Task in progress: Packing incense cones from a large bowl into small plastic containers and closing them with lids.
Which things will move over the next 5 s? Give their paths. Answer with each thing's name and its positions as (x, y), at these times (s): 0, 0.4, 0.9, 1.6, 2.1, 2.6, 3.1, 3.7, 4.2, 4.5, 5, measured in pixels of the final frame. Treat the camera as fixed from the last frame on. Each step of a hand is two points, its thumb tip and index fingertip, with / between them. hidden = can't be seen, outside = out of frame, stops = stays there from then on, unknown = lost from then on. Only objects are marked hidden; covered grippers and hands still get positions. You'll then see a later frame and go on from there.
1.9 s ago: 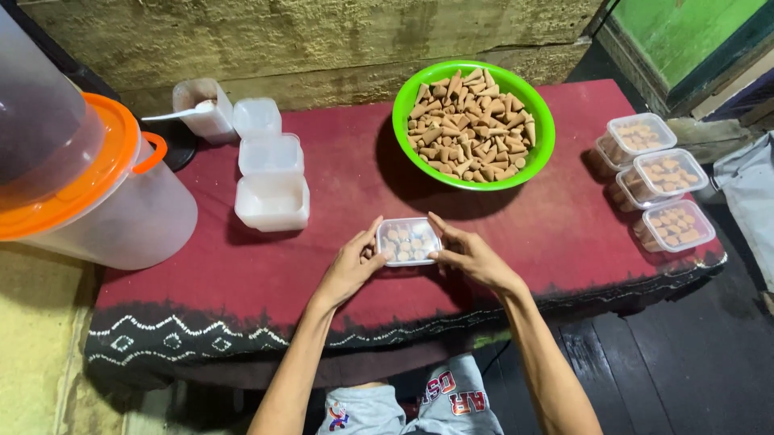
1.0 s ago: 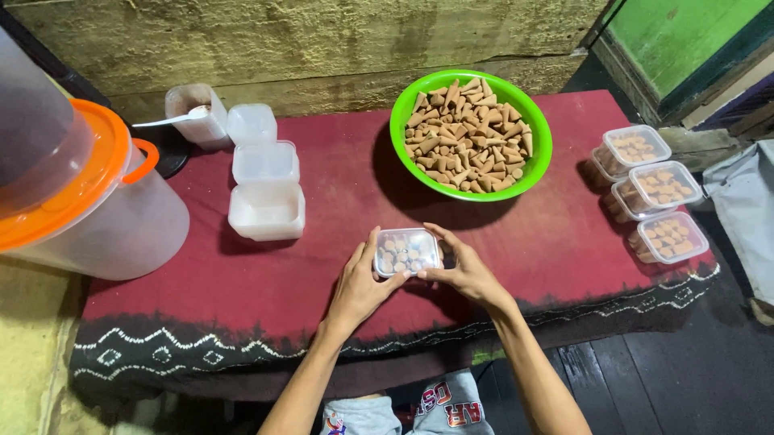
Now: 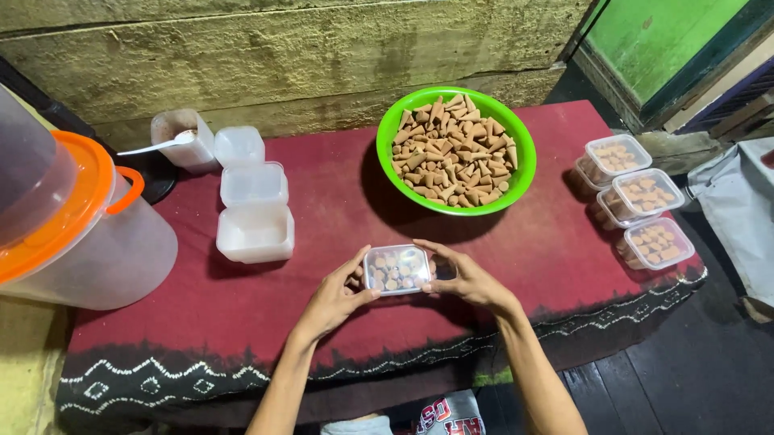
left hand: (383, 298)/(371, 248) (370, 277)/(368, 248) (364, 253)/(366, 252) (381, 243)/(367, 248) (381, 241)/(378, 242) (362, 267)/(366, 240) (361, 272)/(372, 244) (370, 287)/(367, 248) (383, 303)/(369, 246) (384, 305)/(370, 248) (400, 306)/(370, 251)
right hand: (416, 294)/(407, 238) (424, 286)/(414, 241) (418, 248)/(412, 245) (407, 244)/(412, 244) (412, 242)/(420, 263) (416, 243)/(421, 262) (422, 268)/(408, 243) (421, 292)/(413, 247) (397, 300)/(410, 243) (399, 300)/(409, 244) (419, 299)/(411, 246)

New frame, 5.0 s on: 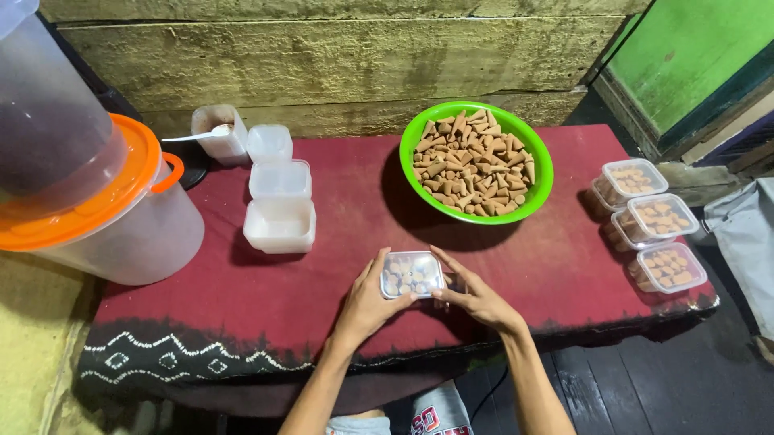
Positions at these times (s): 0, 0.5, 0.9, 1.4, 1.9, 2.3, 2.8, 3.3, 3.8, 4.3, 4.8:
left hand: (413, 299)/(388, 246) (388, 275)/(391, 246) (384, 246)/(388, 246) (396, 250)/(392, 251) (394, 249)/(390, 251) (410, 246)/(396, 253) (380, 253)/(390, 241) (387, 291)/(386, 249) (404, 301)/(384, 249) (403, 303)/(385, 250) (417, 297)/(381, 250)
right hand: (433, 294)/(428, 243) (435, 273)/(429, 247) (417, 247)/(426, 252) (410, 252)/(427, 250) (437, 272)/(435, 270) (437, 281)/(436, 248) (437, 283)/(437, 250) (436, 283)/(435, 250) (420, 294)/(433, 253) (421, 303)/(436, 257) (437, 296)/(433, 253)

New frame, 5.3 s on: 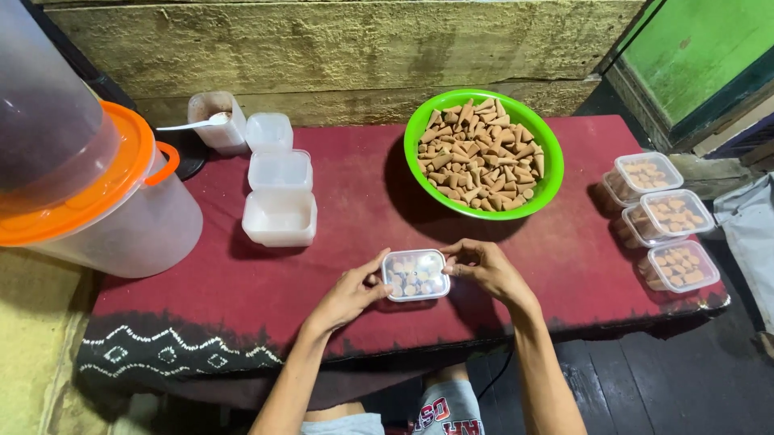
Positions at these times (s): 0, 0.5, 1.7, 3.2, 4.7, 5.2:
left hand: (390, 290)/(388, 254) (386, 256)/(389, 258) (403, 243)/(397, 251) (425, 302)/(380, 251) (383, 263)/(386, 252) (407, 311)/(384, 260)
right hand: (441, 273)/(438, 254) (431, 251)/(440, 255) (427, 250)/(430, 256) (431, 302)/(436, 255) (446, 270)/(446, 263) (425, 309)/(444, 264)

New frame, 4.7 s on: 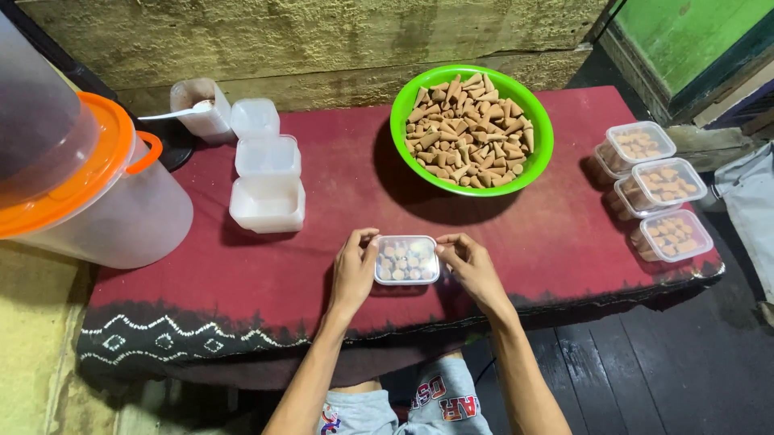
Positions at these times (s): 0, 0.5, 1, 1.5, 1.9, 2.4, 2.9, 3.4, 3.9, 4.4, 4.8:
lidded clear container of incense cones: (405, 260) (408, 261) (460, 245) (540, 252) (650, 245) (675, 230) (684, 229) stops
left hand: (373, 244)/(375, 233) (397, 291)/(374, 241) (432, 249)/(434, 231) (518, 246)/(517, 238) (631, 248)/(626, 244) (661, 238)/(654, 236) (653, 250)/(656, 237) (646, 256)/(653, 236) (636, 257)/(646, 234) (484, 231)/(491, 218) (337, 252)/(341, 237)
right hand: (435, 249)/(435, 242) (415, 288)/(433, 243) (472, 270)/(480, 253) (570, 267)/(572, 261) (706, 256)/(707, 248) (732, 228)/(721, 225) (742, 228)/(730, 226) (742, 225)/(730, 227) outside/(740, 226) (640, 270)/(620, 268) (451, 224)/(445, 221)

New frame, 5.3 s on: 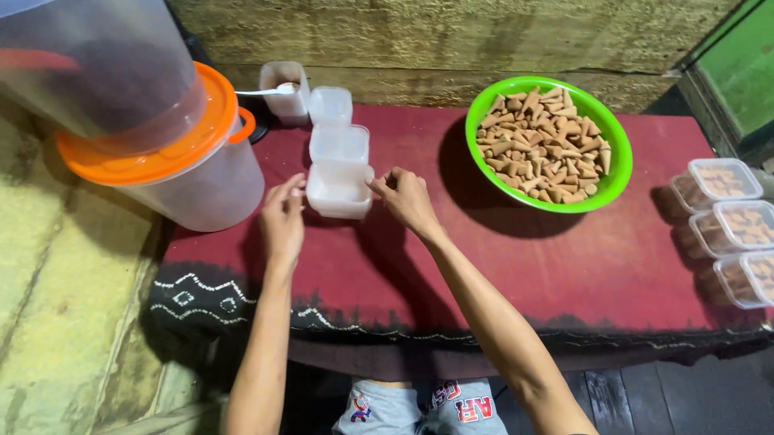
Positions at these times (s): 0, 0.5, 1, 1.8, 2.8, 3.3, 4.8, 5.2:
open clear plastic container: (339, 187) (342, 187) (347, 188) (438, 247) (456, 254) (460, 257) (470, 261) (470, 261)
left hand: (295, 191)/(301, 174) (299, 190)/(307, 171) (308, 189)/(313, 169) (410, 252)/(413, 223) (424, 248)/(430, 231) (433, 250)/(439, 236) (437, 219)/(446, 207) (488, 141)/(497, 134)
right hand: (368, 183)/(378, 192) (368, 188)/(378, 193) (374, 191)/(388, 192) (477, 238)/(479, 259) (497, 246)/(495, 240) (496, 246)/(487, 242) (571, 198)/(569, 190) (535, 183)/(544, 183)

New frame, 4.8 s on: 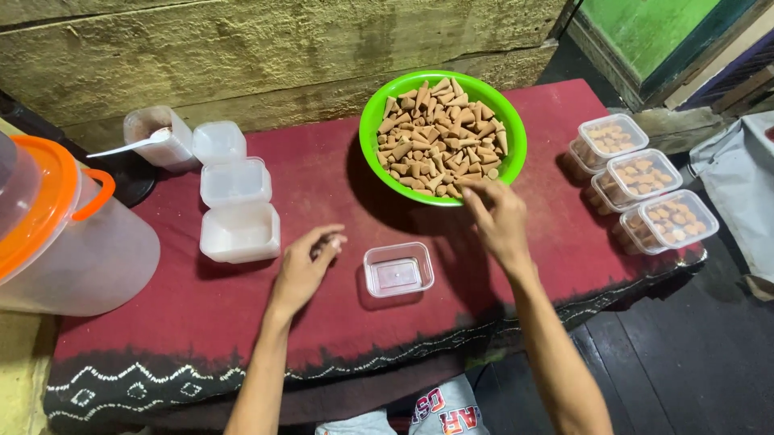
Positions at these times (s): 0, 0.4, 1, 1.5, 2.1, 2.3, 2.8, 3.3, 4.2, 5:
brown incense cone: hidden hidden hidden hidden (419, 109) (413, 114) (374, 252) hidden hidden (376, 259)
brown incense cone: hidden hidden hidden hidden (467, 152) (469, 151) (402, 262) hidden hidden (386, 256)
left hand: (337, 245)/(345, 229) (377, 149)/(384, 140) (391, 140)/(397, 131) (417, 114)/(421, 89) (418, 121)/(418, 116) (415, 121)/(418, 103) (375, 262)/(378, 249) (376, 267)/(370, 263) (375, 259)/(369, 254) (394, 189)/(391, 181)
right hand: (462, 193)/(460, 184) (437, 179)/(447, 178) (457, 159)/(459, 149) (453, 163)/(454, 153) (464, 158)/(468, 136) (469, 151)/(474, 131) (410, 264)/(405, 256) (400, 263)/(400, 259) (395, 265)/(395, 261) (468, 172)/(466, 166)

